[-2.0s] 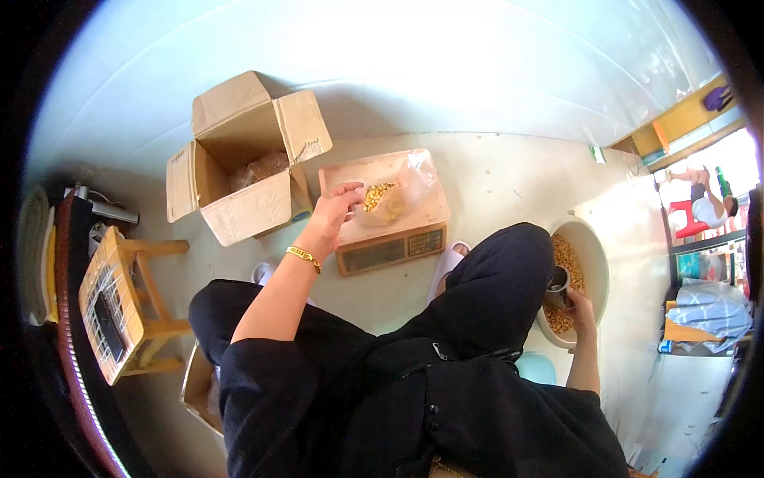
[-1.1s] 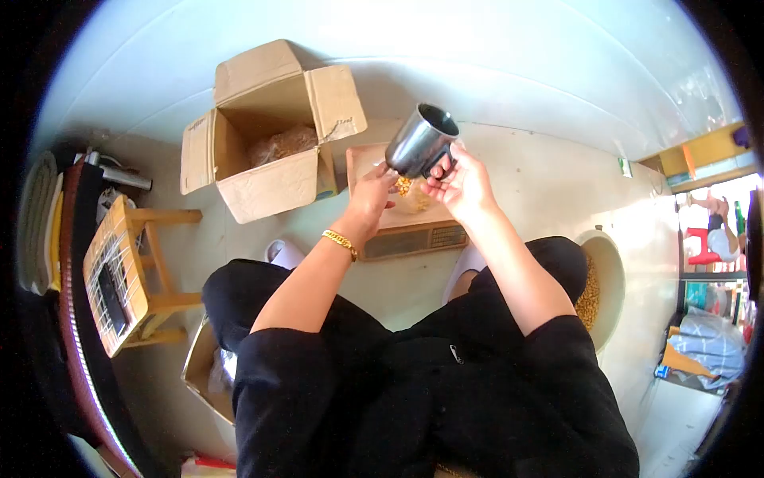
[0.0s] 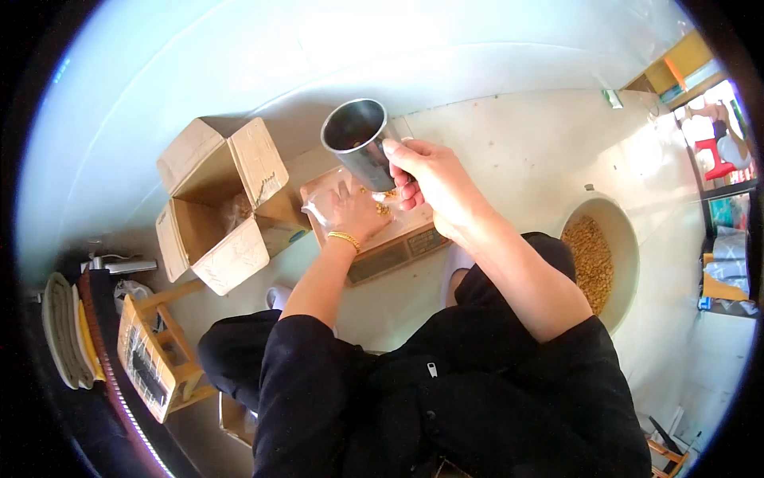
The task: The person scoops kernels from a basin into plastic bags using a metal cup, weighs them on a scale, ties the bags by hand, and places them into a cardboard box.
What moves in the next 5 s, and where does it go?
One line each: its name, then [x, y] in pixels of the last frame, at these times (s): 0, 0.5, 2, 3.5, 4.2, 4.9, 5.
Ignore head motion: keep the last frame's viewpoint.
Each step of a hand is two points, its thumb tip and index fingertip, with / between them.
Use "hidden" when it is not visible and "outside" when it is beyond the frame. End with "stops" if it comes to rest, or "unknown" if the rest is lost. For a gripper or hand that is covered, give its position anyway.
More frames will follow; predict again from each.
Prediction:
metal cup with black handle: [363, 143] [369, 159] [355, 175] [359, 178] [355, 182] stops
left hand: [386, 212]/[369, 186] [377, 286]/[378, 269] [361, 333]/[366, 325] stops
right hand: [390, 140]/[398, 173] [379, 172]/[393, 172] [382, 200]/[388, 193] [380, 200]/[388, 192] [378, 202]/[386, 194] [377, 206]/[386, 199] [374, 208]/[384, 201]

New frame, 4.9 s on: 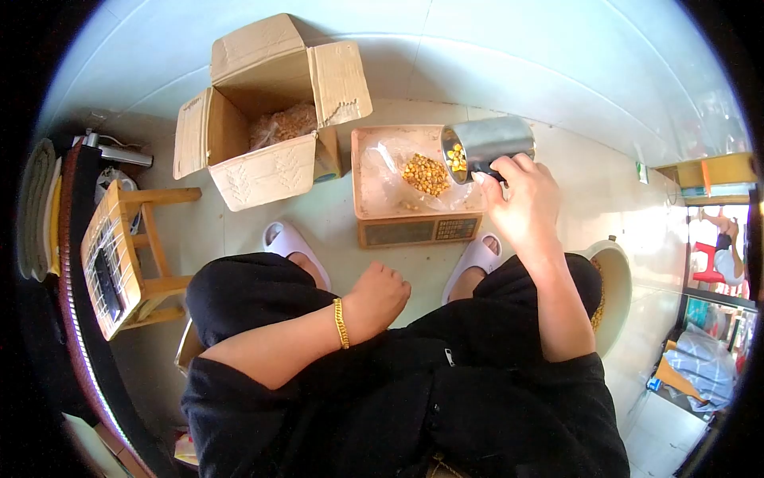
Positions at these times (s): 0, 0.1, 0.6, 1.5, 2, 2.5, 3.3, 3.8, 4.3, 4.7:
metal cup with black handle: [487, 147] [485, 147] [483, 149] [495, 139] [640, 226] [582, 315] stops
left hand: [394, 297]/[397, 291] [392, 298]/[396, 291] [393, 298]/[397, 291] [389, 294]/[394, 284] [384, 288]/[384, 274] [378, 287]/[379, 271] [386, 287]/[386, 272] [336, 283]/[335, 271] unknown
right hand: [486, 177]/[496, 175] [484, 178]/[495, 176] [483, 178]/[493, 174] [513, 156]/[519, 163] [666, 255]/[656, 259] [564, 314]/[569, 319] [461, 187]/[468, 174] [460, 230]/[459, 225] [479, 217]/[460, 222] [342, 425]/[316, 414]

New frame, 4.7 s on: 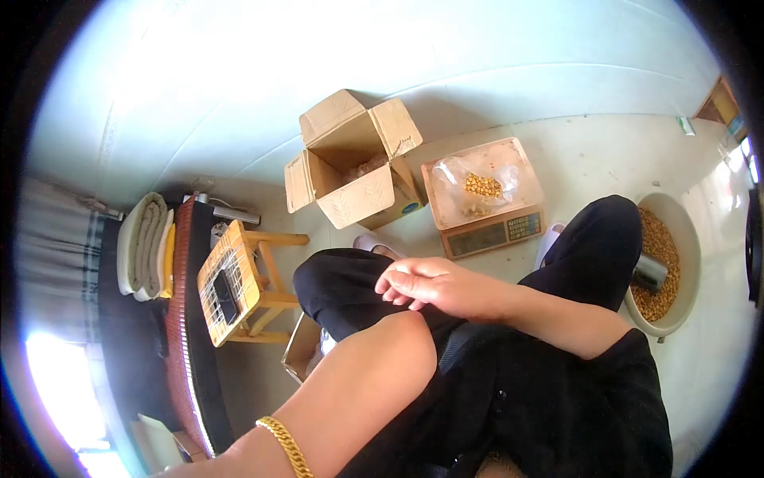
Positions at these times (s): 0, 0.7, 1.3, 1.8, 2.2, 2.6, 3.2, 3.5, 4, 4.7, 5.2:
right hand: [392, 274]/[382, 294] [449, 179]/[452, 166] [514, 179]/[522, 168] [505, 187]/[497, 174] [516, 172]/[515, 174] [485, 167]/[475, 154] [472, 179]/[474, 191] [476, 177]/[478, 186] [477, 180]/[474, 170] [472, 176]/[468, 170] [509, 182]/[513, 184]

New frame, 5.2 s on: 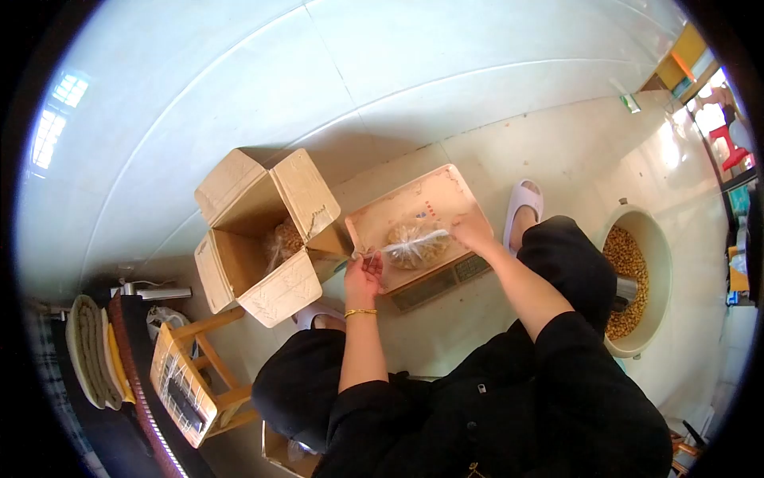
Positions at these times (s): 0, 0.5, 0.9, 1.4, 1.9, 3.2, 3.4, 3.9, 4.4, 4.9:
clear plastic bag of kernels: [415, 245] [418, 239] [422, 241] [414, 245] [412, 237] [416, 236] [413, 240] [321, 230] [265, 238] [281, 246]
left hand: [362, 252]/[365, 249] [399, 239]/[399, 233] [401, 249]/[408, 231] [409, 246]/[402, 241] [411, 246]/[410, 241] [419, 252]/[409, 224] [424, 262]/[419, 240] [291, 243]/[277, 233] [249, 243]/[242, 235] [212, 263]/[205, 251]
right hand: [453, 228]/[457, 228] [411, 253]/[410, 251] [413, 247]/[413, 249] [411, 234]/[413, 232] [419, 241]/[414, 234] [434, 230]/[434, 223] [428, 232]/[426, 225] [417, 186]/[413, 181] [411, 225]/[405, 223] [403, 227]/[399, 231]

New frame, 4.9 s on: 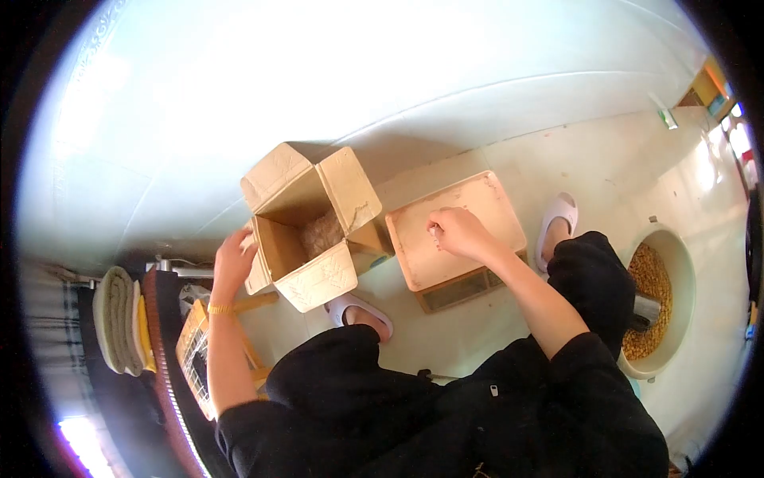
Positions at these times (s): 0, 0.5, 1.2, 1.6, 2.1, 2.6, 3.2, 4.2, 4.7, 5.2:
empty clear plastic bag: hidden hidden [321, 424] [322, 421] [225, 418] [417, 271] [430, 271] [470, 300] stops
left hand: [255, 247]/[248, 235] [318, 433]/[316, 431] [337, 409]/[339, 411] [311, 414]/[312, 417] [194, 432]/[192, 414] [391, 273]/[384, 251] [437, 295]/[438, 289] [405, 278]/[394, 263] [414, 274]/[386, 248] [422, 283]/[410, 264]
right hand: [439, 228]/[436, 232] [552, 242]/[547, 236] [557, 272]/[553, 265] [559, 272]/[552, 266] [549, 276]/[545, 267] [433, 307]/[418, 260] [459, 273]/[463, 266] [495, 249]/[487, 237] [488, 293]/[461, 296] [489, 286]/[472, 287]

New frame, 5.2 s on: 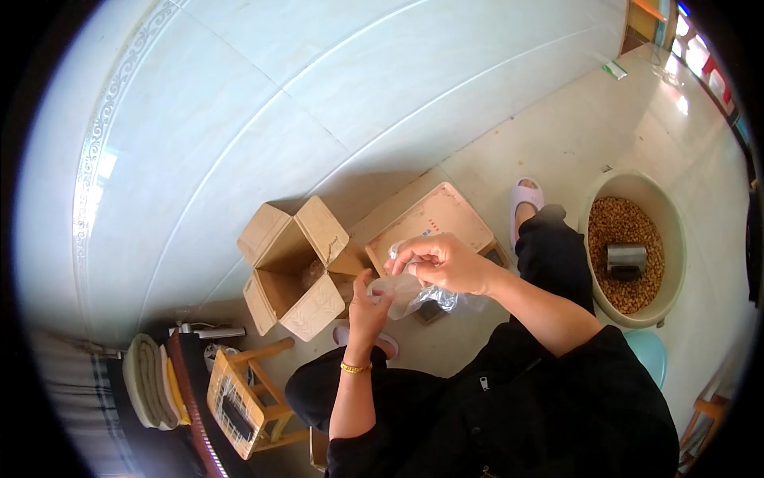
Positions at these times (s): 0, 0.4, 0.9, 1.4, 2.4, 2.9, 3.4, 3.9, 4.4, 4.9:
left hand: [386, 288]/[375, 276] [370, 281]/[372, 270] [385, 301]/[392, 291] [417, 318]/[427, 309] [389, 302]/[390, 286] [402, 304]/[403, 288] [393, 299]/[393, 284] [397, 298]/[395, 286] [391, 302]/[391, 288] [389, 303]/[391, 290]
right hand: [417, 270]/[400, 272] [446, 256]/[439, 244] [415, 298]/[406, 284] [414, 314]/[397, 292] [426, 296]/[401, 280] [423, 317]/[409, 306] [442, 306]/[432, 300] [428, 290]/[412, 278] [628, 256]/[633, 231] [613, 281]/[623, 277]

